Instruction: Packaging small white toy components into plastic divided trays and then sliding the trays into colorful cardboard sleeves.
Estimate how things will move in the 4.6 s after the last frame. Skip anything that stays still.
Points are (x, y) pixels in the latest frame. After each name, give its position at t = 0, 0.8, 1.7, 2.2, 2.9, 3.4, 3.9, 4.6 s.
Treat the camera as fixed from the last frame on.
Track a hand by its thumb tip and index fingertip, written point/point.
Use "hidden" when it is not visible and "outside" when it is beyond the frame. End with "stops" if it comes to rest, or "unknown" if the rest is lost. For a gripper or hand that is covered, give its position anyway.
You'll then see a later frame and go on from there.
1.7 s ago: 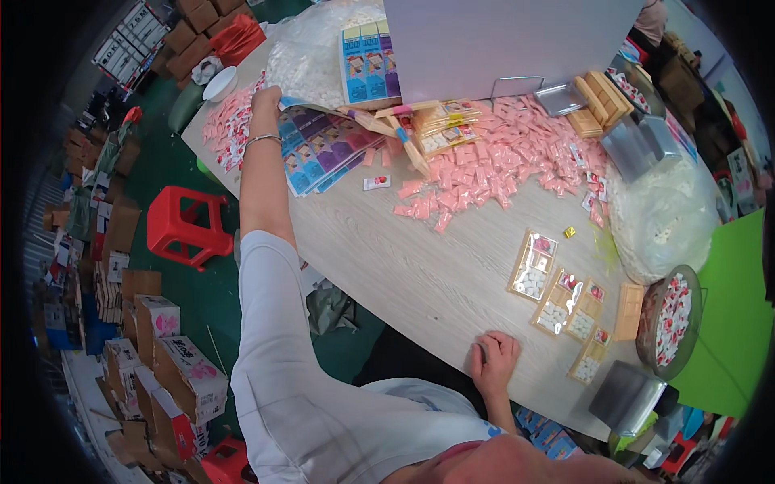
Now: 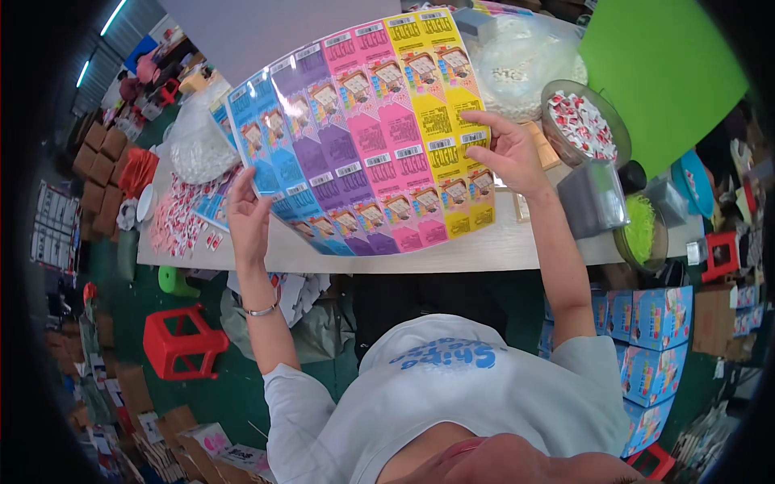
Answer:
multicolored sticker sheet: (363, 139) (429, 143) (444, 276) (442, 266) (442, 266) (441, 270) (440, 261) (433, 270)
beige tray of white pieces: (416, 164) (416, 164) (416, 164) (403, 166) (379, 169) stops
beige tray of white pieces: (457, 175) (457, 175) (457, 175) (443, 175) (417, 173) stops
beige tray of white pieces: (523, 203) (523, 203) (519, 188) (504, 168) (493, 159) (485, 158) stops
blue label strip: (288, 214) hidden (378, 260) (377, 258) (377, 258) (381, 263) (384, 262) (372, 264)
left hand: (268, 194)/(247, 167) (288, 192)/(280, 169) (373, 226)/(368, 228) (457, 203)/(447, 159) (455, 199)/(452, 165) (387, 254)/(365, 221) (378, 233)/(379, 231) (365, 235)/(357, 236)
right hand: (468, 154)/(461, 107) (528, 172)/(525, 141) (498, 206)/(512, 176) (477, 182)/(483, 152) (467, 150)/(476, 130) (437, 238)/(441, 226) (389, 235)/(388, 226) (490, 241)/(509, 217)

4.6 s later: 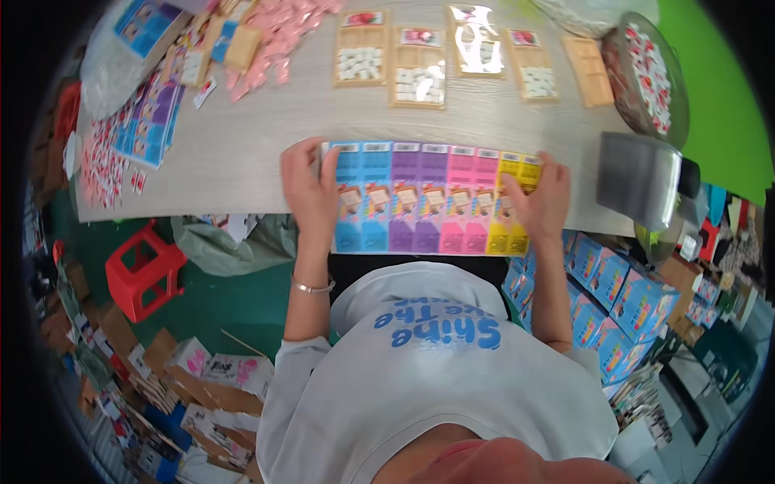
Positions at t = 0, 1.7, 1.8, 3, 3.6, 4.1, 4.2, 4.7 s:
multicolored sticker sheet: (430, 200) (456, 223) (455, 223) (451, 202) (446, 189) (436, 190) stops
beige tray of white pieces: (361, 48) (361, 48) (361, 48) (361, 48) (361, 48) (354, 73) (347, 79) (348, 83)
blue label strip: (348, 198) (375, 238) (373, 238) (373, 208) (447, 332) (379, 181) (375, 123) (343, 71)
blue label strip: (377, 198) (409, 238) (408, 238) (405, 208) (387, 192) stops
purple label strip: (404, 198) (432, 250) (431, 249) (431, 220) (415, 193) stops
purple label strip: (432, 200) (455, 253) (454, 253) (455, 228) (444, 194) stops
left hand: (337, 149)/(325, 149) (386, 216)/(393, 204) (386, 216)/(392, 204) (359, 156)/(365, 148) (345, 137)/(341, 124) (386, 94)/(360, 44) (377, 113)/(340, 46) (329, 72)/(321, 79)
right hand: (511, 176)/(544, 153) (402, 203)/(393, 183) (399, 202)/(392, 183) (381, 160)/(369, 149) (526, 313)/(542, 305) (457, 151)/(461, 96) (437, 101)/(436, 55) (381, 68)/(397, 39)

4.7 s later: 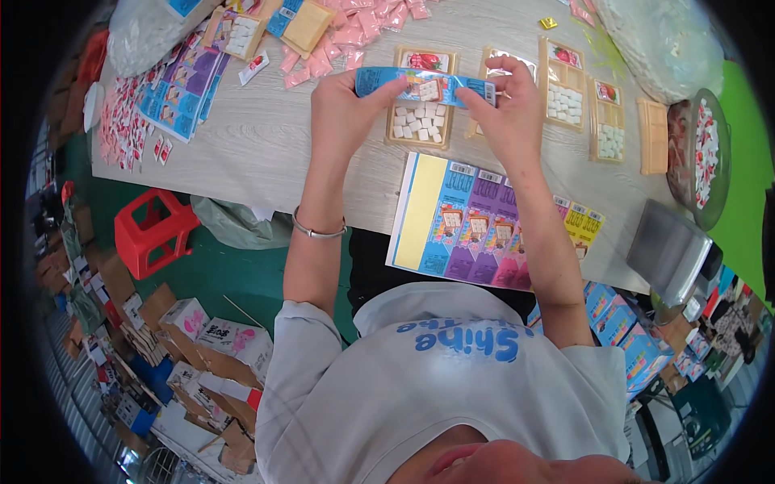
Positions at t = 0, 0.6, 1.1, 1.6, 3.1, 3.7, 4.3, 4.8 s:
beige tray of white pieces: (421, 98) (421, 98) (431, 91) (507, 146) (431, 72) hidden hidden hidden
blue label strip: (424, 88) (426, 88) (431, 85) (505, 147) (422, 52) hidden hidden hidden
purple label strip: (475, 226) (475, 226) (475, 226) (475, 226) (475, 226) (475, 226) (467, 239) (468, 245)
purple label strip: (500, 232) (500, 232) (500, 232) (500, 232) (500, 232) (500, 232) (487, 245) (486, 248)
left hand: (406, 84)/(393, 87) (407, 87)/(383, 95) (421, 90)/(401, 74) (416, 158)/(373, 130) (412, 41)/(418, 26) (453, 123)/(451, 105) (442, 188)/(430, 171) (431, 166)/(425, 168)
right hand: (462, 91)/(484, 63) (455, 87)/(477, 58) (465, 85)/(498, 52) (515, 160)/(516, 143) (580, 172)/(590, 161) (542, 149)/(549, 125) (461, 190)/(460, 166) (472, 219)/(474, 216)

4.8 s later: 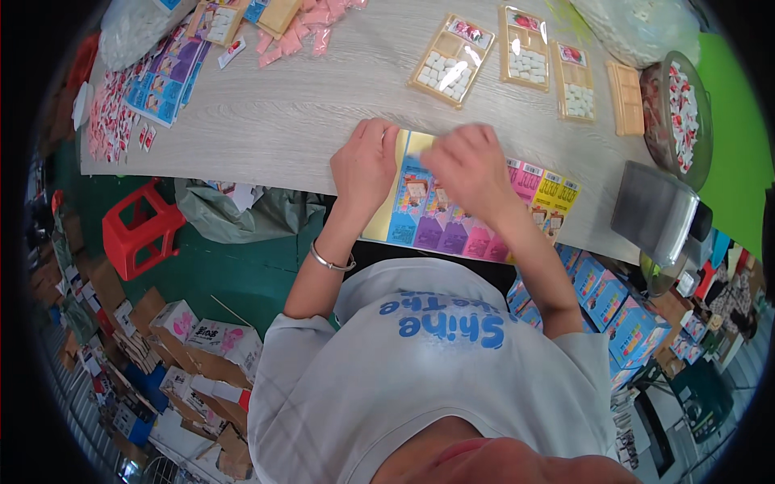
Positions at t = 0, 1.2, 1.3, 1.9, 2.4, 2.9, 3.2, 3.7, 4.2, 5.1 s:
beige tray of white pieces: (452, 60) (452, 60) (452, 60) (446, 65) (464, 80) (468, 151) (465, 177) (483, 205) outside hidden
blue label strip: (413, 194) (443, 72) (442, 73) (444, 70) (452, 88) (468, 149) (459, 166) (448, 190) outside hidden
purple label strip: (437, 208) (434, 198) (434, 198) (434, 198) (434, 198) (434, 198) (434, 198) (434, 198) (434, 198) (433, 190)
purple label strip: (460, 218) (459, 200) (459, 200) (459, 200) (459, 200) (459, 200) (459, 200) (459, 200) (459, 200) (452, 198)
left hand: (393, 131)/(388, 134) (417, 67)/(404, 75) (416, 69)/(402, 75) (423, 68)/(403, 65) (434, 92)/(407, 65) (432, 145)/(414, 115) (437, 174)/(448, 143) (431, 192)/(445, 163) outside (417, 142)/(409, 131)
right hand: (436, 178)/(437, 173) (474, 73)/(501, 60) (473, 74)/(502, 61) (465, 73)/(497, 59) (490, 102)/(496, 83) (474, 157)/(481, 151) (474, 179)/(481, 168) (459, 176)/(459, 157) (539, 129)/(553, 109) (455, 155)/(456, 128)

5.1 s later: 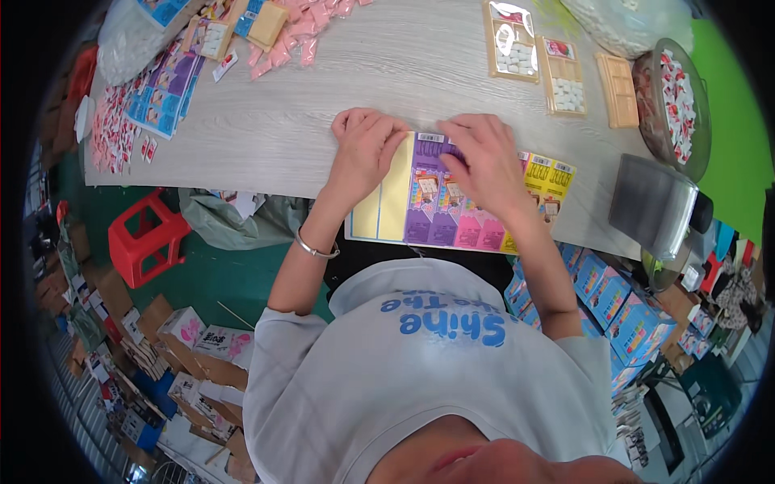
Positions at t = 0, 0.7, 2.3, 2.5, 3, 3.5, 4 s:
beige tray of white pieces: (512, 41) (512, 41) (512, 41) (464, 79) (484, 100) (487, 138) (486, 190)
purple label strip: (425, 190) (425, 190) (472, 68) (472, 67) (487, 94) (504, 157) (487, 196)
left hand: (408, 143)/(400, 133) (410, 128)/(404, 126) (450, 63)/(436, 65) (455, 64)/(434, 66) (462, 90)/(443, 68) (469, 151)/(464, 122) (466, 182)/(482, 154)
right hand: (446, 155)/(446, 128) (435, 145)/(427, 134) (499, 75)/(517, 74) (488, 76)/(520, 75) (502, 107)/(502, 86) (491, 165)/(500, 149) (498, 167)/(491, 165)

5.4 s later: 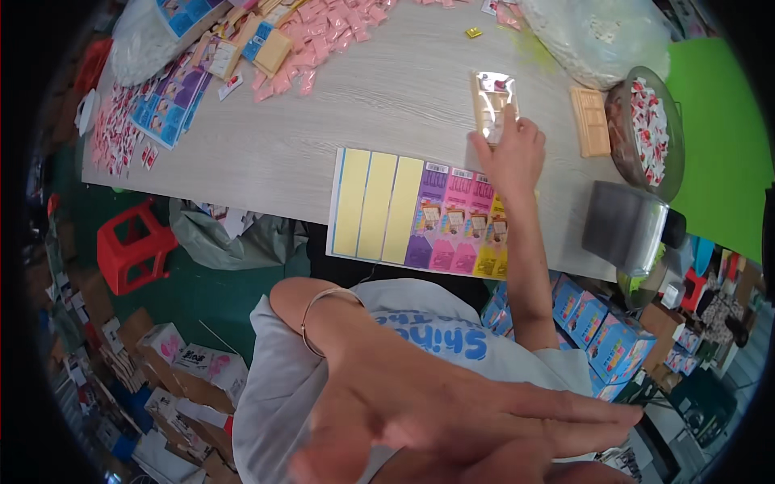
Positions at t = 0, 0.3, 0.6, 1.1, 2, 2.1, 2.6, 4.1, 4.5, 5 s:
beige tray of white pieces: (494, 106) (468, 114) (468, 114) (468, 114) (468, 114) (468, 114) (472, 116) (464, 197) (465, 205) outside
purple label strip: (427, 215) (427, 215) (424, 221) (488, 345) (465, 112) (465, 113) (466, 111) (455, 192) (453, 197) outside
left hand: outside/(594, 445) (423, 193)/(418, 160) (415, 170)/(408, 156) (413, 160)/(410, 150) (449, 106)/(437, 109) (450, 105)/(437, 109) (460, 112)/(439, 110) (441, 191)/(455, 170) (434, 191)/(450, 167) outside
right hand: (478, 134)/(513, 104) (449, 162)/(462, 131) (438, 181)/(430, 167) (544, 351)/(552, 342) (498, 115)/(513, 110) (495, 115)/(512, 111) (483, 117)/(513, 112) (493, 191)/(487, 176) (453, 186)/(446, 162) (523, 162)/(535, 148)

